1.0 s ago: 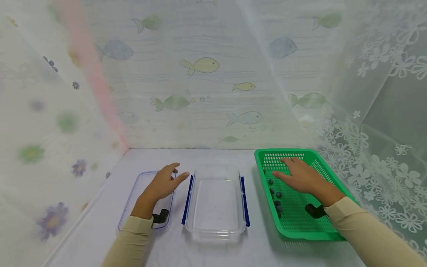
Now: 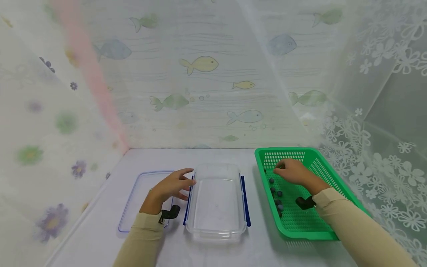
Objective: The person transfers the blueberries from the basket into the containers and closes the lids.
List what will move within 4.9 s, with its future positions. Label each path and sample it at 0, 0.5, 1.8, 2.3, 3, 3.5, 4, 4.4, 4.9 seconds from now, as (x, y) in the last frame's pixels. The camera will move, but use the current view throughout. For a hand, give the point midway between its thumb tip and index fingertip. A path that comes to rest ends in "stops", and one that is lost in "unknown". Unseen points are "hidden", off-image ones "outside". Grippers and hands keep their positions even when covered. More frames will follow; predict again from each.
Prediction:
blueberry: (272, 181) (272, 181) (272, 179) (274, 172) (265, 167) (251, 169) (240, 173) (235, 176) (230, 180)
right hand: (271, 169) (271, 175) (270, 179) (272, 171) (264, 165) (251, 167) (241, 172) (236, 175) (232, 177)

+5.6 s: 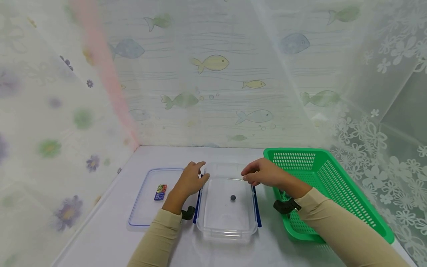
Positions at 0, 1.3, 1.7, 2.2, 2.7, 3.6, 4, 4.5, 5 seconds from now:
blueberry: (274, 171) (274, 171) (274, 171) (274, 171) (274, 171) (275, 172) (275, 172) (275, 168) (276, 160)
right hand: (241, 177) (277, 162) (277, 167) (274, 172) (272, 172) (271, 174) (272, 174) (274, 168) (275, 158)

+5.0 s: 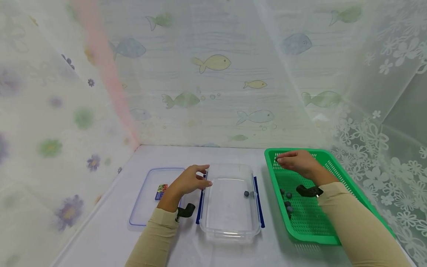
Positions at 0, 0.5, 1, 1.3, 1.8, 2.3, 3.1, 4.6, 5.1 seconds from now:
blueberry: (277, 160) (276, 159) (274, 158) (269, 160) (257, 165) (251, 169) (234, 207) stops
right hand: (276, 159) (276, 157) (273, 157) (268, 159) (256, 164) (250, 167) (247, 170) (260, 173) (271, 172)

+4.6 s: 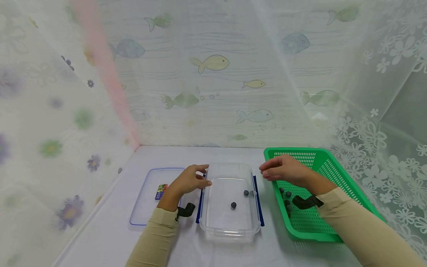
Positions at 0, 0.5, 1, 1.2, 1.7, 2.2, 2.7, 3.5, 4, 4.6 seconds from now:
blueberry: (288, 194) (288, 194) (288, 194) (288, 194) (288, 194) (288, 193) (289, 188) (283, 179) (277, 176) (264, 178)
right hand: (259, 172) (270, 171) (279, 173) (282, 176) (286, 187) (287, 191) (287, 186) (280, 177) (275, 175) (262, 176)

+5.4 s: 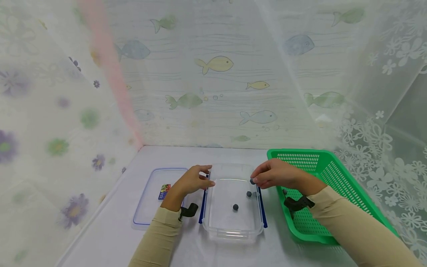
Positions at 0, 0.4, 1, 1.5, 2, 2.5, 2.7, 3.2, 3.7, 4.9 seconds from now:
blueberry: (253, 182) (250, 184) (238, 224) stops
right hand: (251, 180) (249, 180) (250, 180) (255, 181) (263, 180) (271, 179) (275, 179) (278, 181) (281, 185) (282, 188)

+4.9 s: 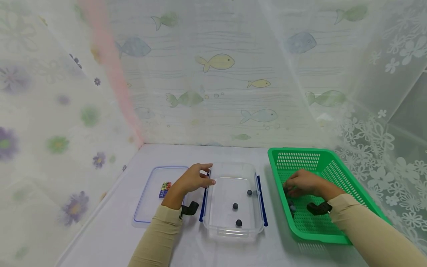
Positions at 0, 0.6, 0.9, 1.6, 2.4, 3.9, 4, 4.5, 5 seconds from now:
blueberry: (286, 190) (286, 184) (286, 180) (281, 176) (270, 173) (256, 176) (256, 176) (255, 176) (249, 202)
right hand: (282, 187) (283, 183) (282, 179) (277, 173) (267, 171) (253, 175) stops

